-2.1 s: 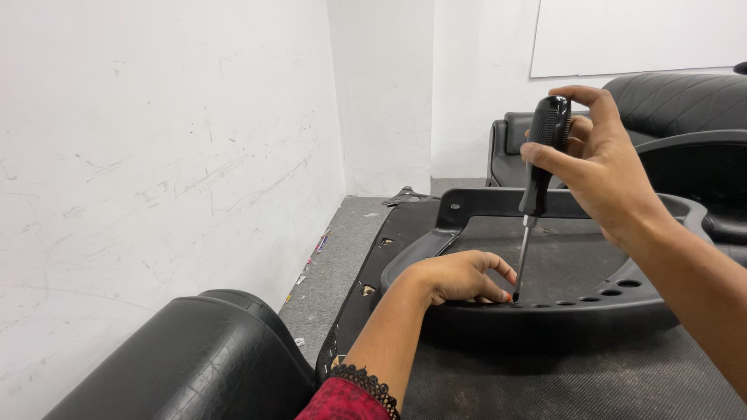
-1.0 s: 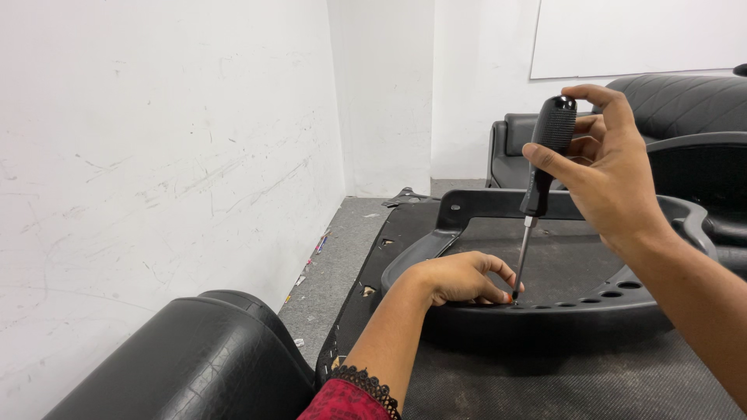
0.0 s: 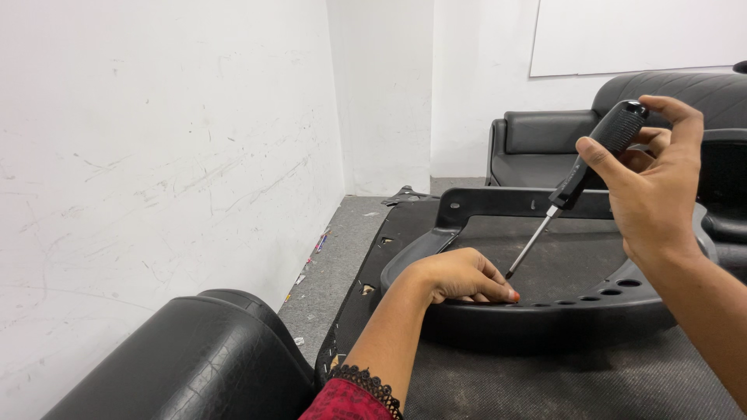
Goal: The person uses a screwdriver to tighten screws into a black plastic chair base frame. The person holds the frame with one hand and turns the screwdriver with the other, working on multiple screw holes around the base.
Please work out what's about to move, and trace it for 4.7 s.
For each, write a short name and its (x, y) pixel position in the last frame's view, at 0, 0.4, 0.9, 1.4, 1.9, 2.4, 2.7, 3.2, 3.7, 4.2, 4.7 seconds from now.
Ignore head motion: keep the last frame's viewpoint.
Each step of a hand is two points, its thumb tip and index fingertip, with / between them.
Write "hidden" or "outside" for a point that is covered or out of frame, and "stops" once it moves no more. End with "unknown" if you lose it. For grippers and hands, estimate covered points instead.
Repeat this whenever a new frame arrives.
black-handled screwdriver: (568, 191) (559, 208) (542, 248) (536, 265) (515, 274) (519, 267) (521, 265) (525, 215) (523, 237) (523, 243) (523, 243)
black plastic chair frame: (545, 309) (543, 310) (543, 312) (543, 313) (543, 313) (541, 312) (542, 308) (534, 276) stops
left hand: (515, 299)/(507, 299) (512, 287)/(507, 290) (509, 286)/(506, 287) (507, 295)/(507, 291) (497, 294)/(499, 291) (542, 308)/(499, 304) (520, 353)/(499, 302) (508, 304)/(502, 266) (497, 299)/(499, 263) (499, 323)/(503, 307) (498, 320)/(498, 313)
right hand: (589, 145)/(647, 106) (572, 186)/(626, 146) (557, 250)/(578, 220) (546, 282)/(544, 249) (538, 296)/(533, 263) (534, 274)/(542, 258) (544, 289)/(540, 253) (550, 234)/(561, 211) (543, 250)/(555, 234) (541, 257)/(556, 240) (541, 258)/(556, 240)

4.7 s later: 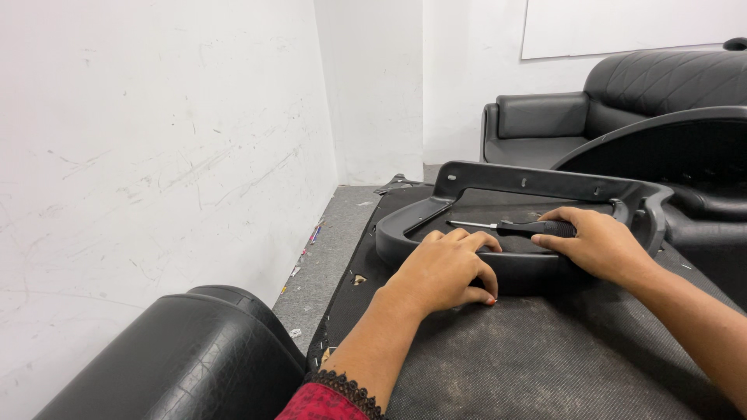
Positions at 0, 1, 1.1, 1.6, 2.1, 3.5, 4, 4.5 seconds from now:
black-handled screwdriver: (516, 229) (515, 234) (518, 238) (549, 245) (588, 219) (597, 204) (640, 183) (691, 186)
black plastic chair frame: (523, 259) (521, 260) (525, 269) (529, 296) (393, 303) stops
small silver screw: hidden hidden hidden hidden (601, 248) (616, 240) (658, 218) (690, 211)
left hand: (492, 306)/(492, 299) (500, 293)/(501, 289) (505, 304)/(507, 299) (543, 292)/(542, 288) (596, 250)/(589, 248) (598, 213)/(551, 245) (635, 195)/(619, 192) (656, 218)/(649, 183)
right hand: (534, 242)/(549, 224) (537, 244)/(552, 235) (539, 249)/(555, 237) (552, 255)/(562, 242) (620, 255)/(609, 252) (621, 252)/(615, 242) (662, 233)/(661, 224) (690, 220)/(694, 223)

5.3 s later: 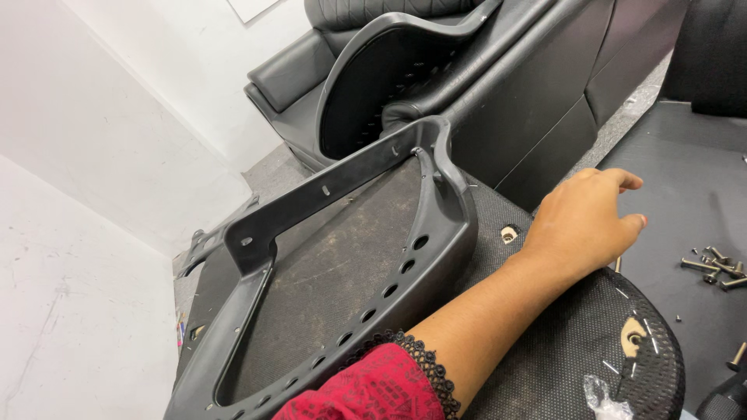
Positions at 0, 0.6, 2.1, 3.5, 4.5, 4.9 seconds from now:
black-handled screwdriver: hidden hidden (549, 192) (514, 203) (504, 182) (482, 185)
black plastic chair frame: (365, 312) (365, 312) (479, 299) (510, 310) (536, 308) (538, 308)
left hand: (642, 221)/(634, 181) (644, 226)/(636, 188) (463, 264)/(449, 254) (401, 262)/(403, 227) (437, 258)/(421, 216) (433, 256)/(429, 230)
right hand: (706, 238)/(713, 243) (707, 240)/(714, 239) (578, 223)/(590, 191) (537, 177)/(541, 178) (509, 165)/(522, 154) (480, 152)/(485, 143)

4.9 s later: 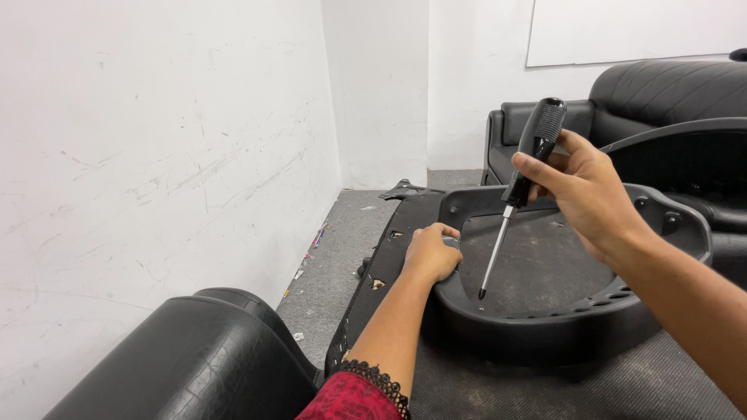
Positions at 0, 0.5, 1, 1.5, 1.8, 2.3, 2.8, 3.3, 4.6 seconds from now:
black-handled screwdriver: (516, 194) (507, 196) (504, 197) (504, 196) (500, 198) (496, 202) (490, 202) (492, 205) (493, 197)
left hand: (458, 263)/(454, 237) (457, 265)/(454, 239) (458, 265)/(454, 241) (457, 265)/(454, 239) (466, 229)/(470, 215) (476, 265)/(503, 259) (452, 281)/(457, 248) (456, 283)/(459, 253) (469, 269)/(473, 251)
right hand: (517, 162)/(521, 153) (506, 167)/(507, 149) (502, 170)/(504, 147) (503, 169)/(505, 144) (497, 181)/(539, 106) (473, 203)/(524, 88) (466, 212)/(509, 87) (479, 213)/(511, 100) (487, 177)/(501, 102)

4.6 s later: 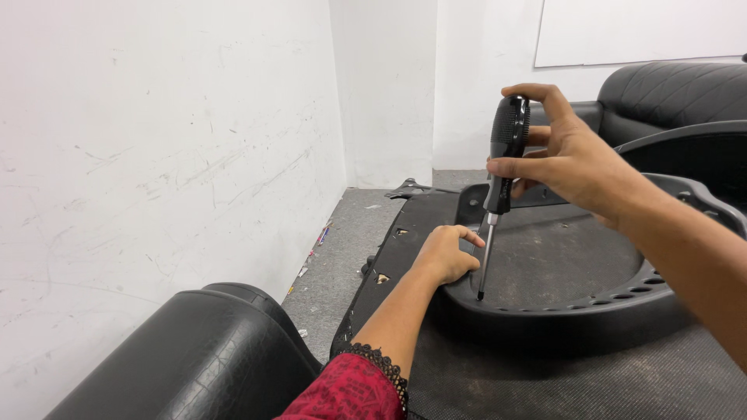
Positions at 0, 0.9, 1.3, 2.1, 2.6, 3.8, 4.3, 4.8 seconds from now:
left hand: (473, 268)/(478, 250) (472, 271)/(477, 248) (472, 272)/(477, 249) (473, 273)/(476, 250) (476, 270)/(463, 244) (458, 259)/(469, 246) (453, 260)/(466, 241) (463, 259)/(463, 239)
right hand: (493, 176)/(508, 101) (490, 169)/(502, 103) (500, 146)/(513, 99) (488, 142)/(499, 101) (488, 132)/(502, 104) (488, 130)/(493, 99) (497, 114)/(498, 100) (480, 137)/(493, 106)

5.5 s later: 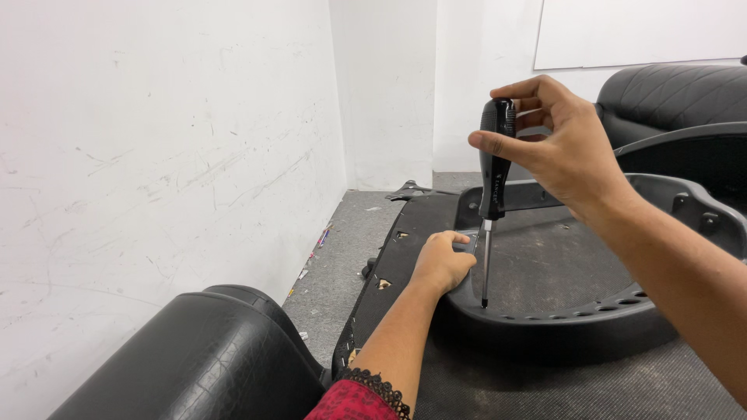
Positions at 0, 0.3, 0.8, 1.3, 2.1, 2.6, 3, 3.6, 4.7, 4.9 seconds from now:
right hand: (478, 145)/(498, 106) (485, 148)/(488, 102) (493, 130)/(510, 103) (500, 119)/(509, 103) (507, 114)/(519, 100) (508, 107)/(491, 101) (503, 117)/(504, 102) (489, 132)/(506, 103) (511, 120)/(502, 98) (493, 132)/(508, 108)

